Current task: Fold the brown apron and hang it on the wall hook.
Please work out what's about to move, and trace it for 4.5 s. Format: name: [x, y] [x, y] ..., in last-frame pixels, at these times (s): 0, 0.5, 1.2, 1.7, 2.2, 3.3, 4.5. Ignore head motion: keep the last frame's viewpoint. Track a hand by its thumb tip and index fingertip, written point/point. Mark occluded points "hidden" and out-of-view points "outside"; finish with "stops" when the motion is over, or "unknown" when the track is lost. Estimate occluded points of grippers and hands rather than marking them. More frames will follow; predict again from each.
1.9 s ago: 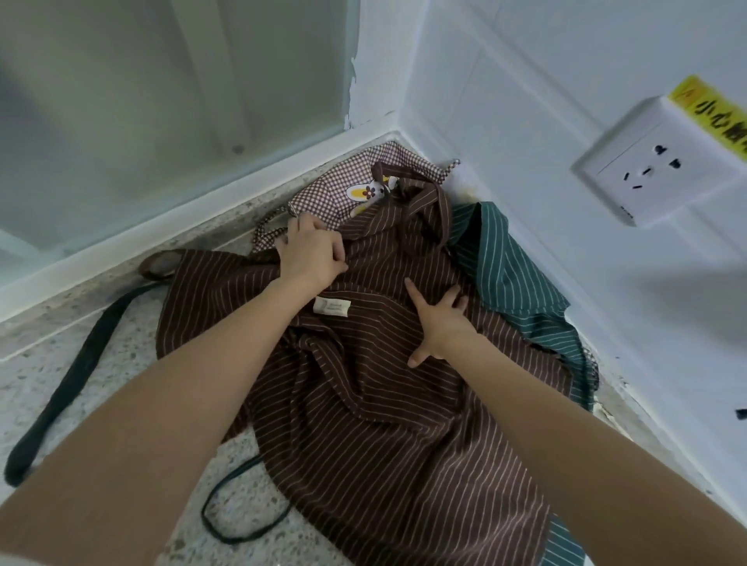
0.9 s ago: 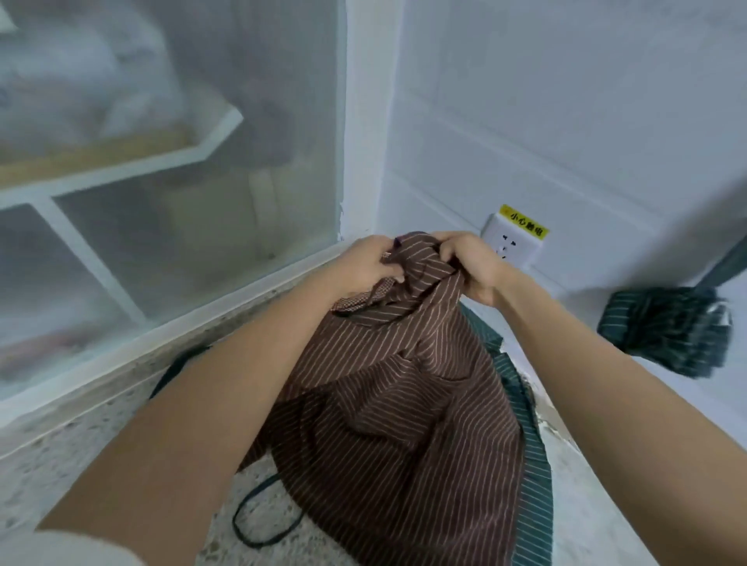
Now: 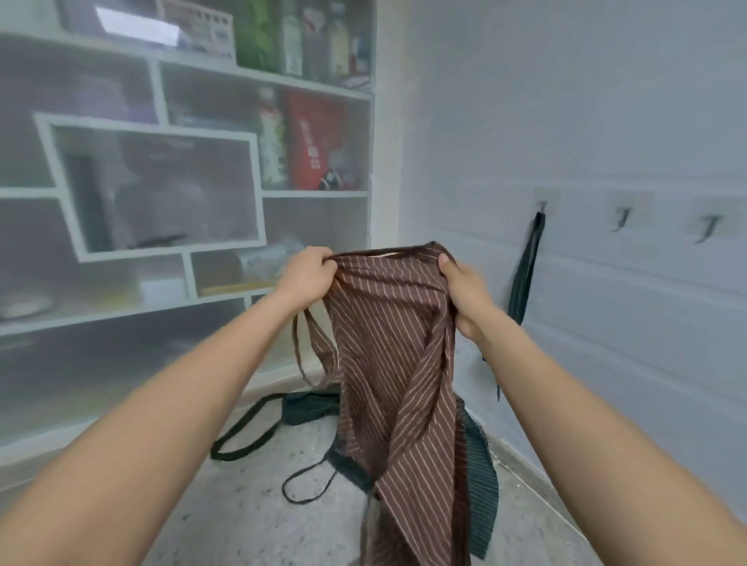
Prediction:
brown striped apron: [397, 391] [205, 469] [79, 562] [75, 510] [112, 526] outside outside
left hand: [328, 263]/[331, 277] [171, 295]/[155, 291] [8, 388]/[6, 399] [22, 394]/[12, 401] [64, 445]/[69, 411] outside outside
right hand: [440, 257]/[420, 270] [309, 281]/[329, 279] [215, 335]/[224, 357] [159, 368]/[165, 379] [153, 432]/[170, 410] outside/[99, 540] outside

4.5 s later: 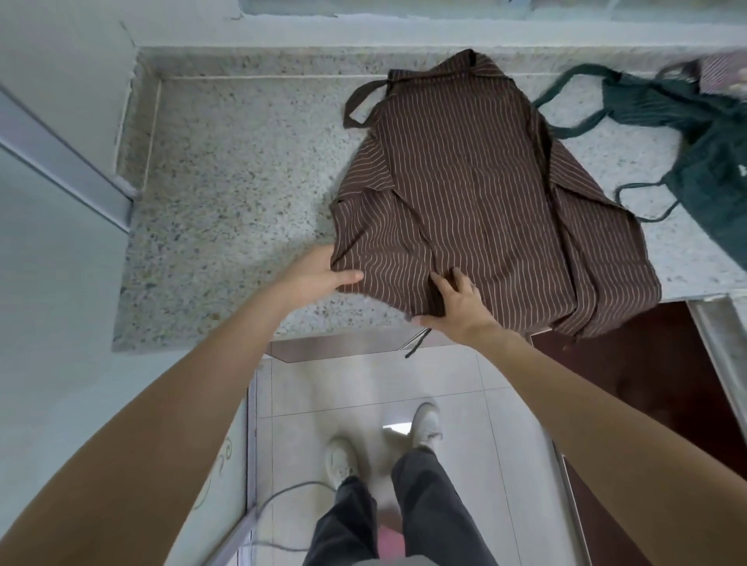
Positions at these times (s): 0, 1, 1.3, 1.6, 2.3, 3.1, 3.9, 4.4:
brown striped apron: [484, 210] [483, 223] [486, 225] [483, 222] [483, 229] [478, 209] [472, 212] [496, 210]
left hand: [367, 275]/[367, 261] [391, 350]/[396, 271] [355, 344]/[373, 325] [372, 313]/[393, 299] [396, 314]/[392, 319] [528, 275]/[525, 216] [524, 273]/[526, 200] [563, 183]/[544, 194]
right hand: [412, 319]/[434, 270] [478, 355]/[478, 283] [461, 342]/[468, 304] [461, 319]/[459, 310] [453, 346]/[445, 328] [576, 266]/[578, 247] [626, 213]/[621, 206] [593, 178]/[580, 188]

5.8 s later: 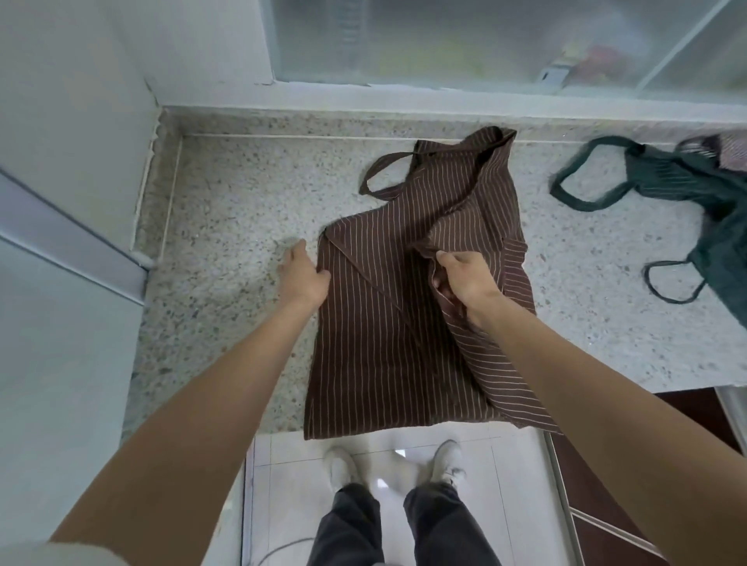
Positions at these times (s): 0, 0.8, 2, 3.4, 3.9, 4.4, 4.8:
brown striped apron: [420, 298] [416, 301] [415, 300] [392, 294] [393, 303] [402, 302] [407, 318]
left hand: [319, 272]/[301, 241] [313, 235]/[313, 223] [296, 279]/[283, 242] [322, 310]/[312, 248] [325, 304]/[314, 257] [405, 365]/[401, 318] [362, 401]/[365, 396]
right hand: [441, 253]/[436, 279] [427, 243]/[413, 262] [390, 275]/[396, 250] [324, 238]/[325, 242] [360, 282]/[345, 256] [450, 332]/[423, 313] [431, 346]/[424, 325]

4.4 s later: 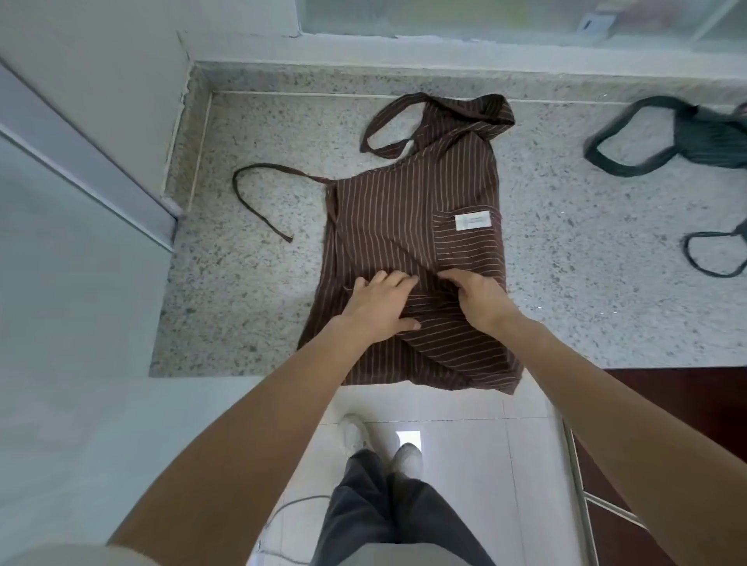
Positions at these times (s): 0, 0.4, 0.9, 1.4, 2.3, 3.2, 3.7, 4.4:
brown striped apron: [418, 257] [423, 271] [412, 284] [406, 285] [404, 281] [410, 293] [407, 295] [409, 300]
left hand: [417, 318]/[416, 274] [373, 347]/[376, 344] [335, 341]/[324, 341] [319, 329]/[312, 321] [315, 337]/[302, 328] [314, 335]/[299, 325] [309, 342]/[297, 326] [306, 326]/[298, 326]
right hand: [466, 288]/[439, 270] [445, 302]/[440, 283] [406, 372]/[409, 316] [411, 379]/[423, 323] [475, 380]/[510, 367] [478, 428]/[498, 439] [479, 435]/[474, 426] [489, 437]/[481, 427]

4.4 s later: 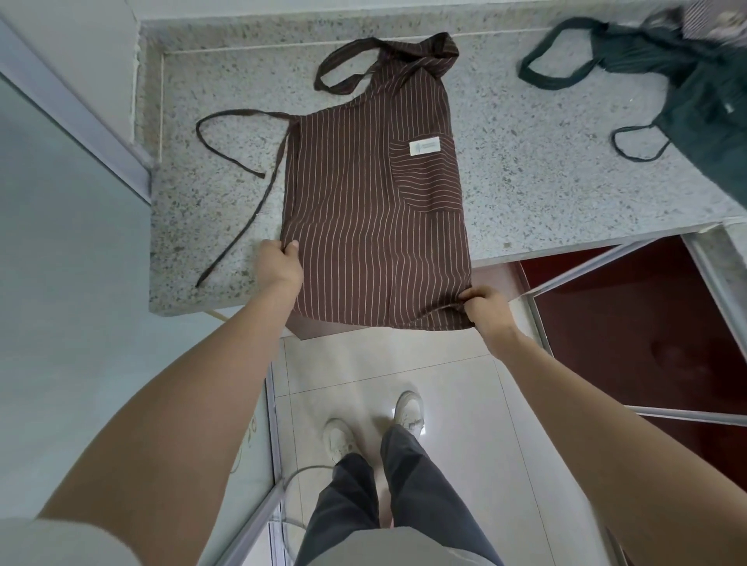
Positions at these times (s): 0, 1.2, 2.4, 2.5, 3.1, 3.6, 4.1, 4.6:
brown striped apron: [379, 198] [372, 203] [375, 179] [377, 178] [371, 180] [388, 169] [387, 148] [384, 136]
left hand: [290, 239]/[283, 246] [292, 266]/[267, 265] [299, 171]/[289, 145] [303, 172]/[289, 144] [327, 149]/[307, 131] [390, 73]/[385, 63] [388, 56]/[380, 61] [366, 28]/[376, 10]
right hand: [467, 309]/[458, 301] [442, 276]/[446, 281] [445, 162]/[456, 147] [450, 159]/[449, 127] [405, 167]/[412, 106] [430, 44]/[425, 19] outside/[415, 1] outside

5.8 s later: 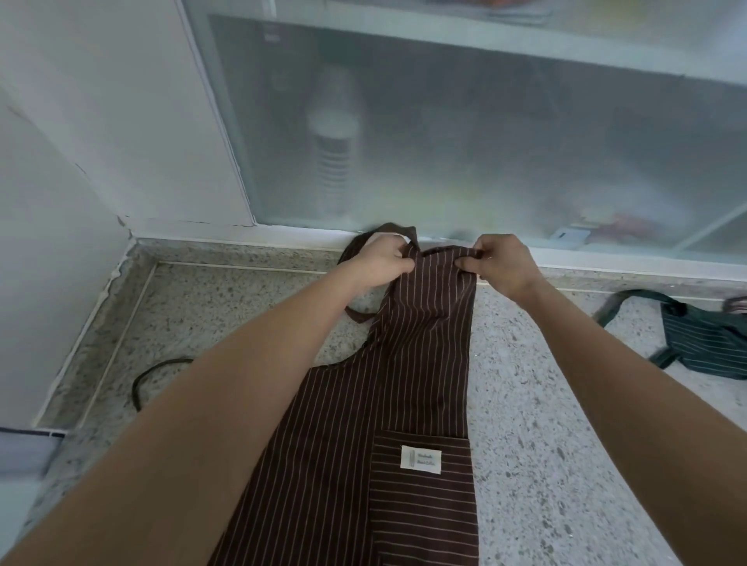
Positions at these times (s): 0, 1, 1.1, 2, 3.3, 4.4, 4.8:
brown striped apron: [373, 426] [376, 417] [377, 418] [378, 425] [377, 536] outside outside
left hand: [412, 263]/[415, 254] [419, 293]/[410, 261] [413, 310]/[404, 290] [396, 322]/[397, 297] [417, 316]/[403, 286] outside outside
right hand: [456, 263]/[470, 265] [463, 275]/[463, 260] [466, 271]/[464, 256] [459, 293]/[466, 272] [479, 319]/[469, 321] outside outside

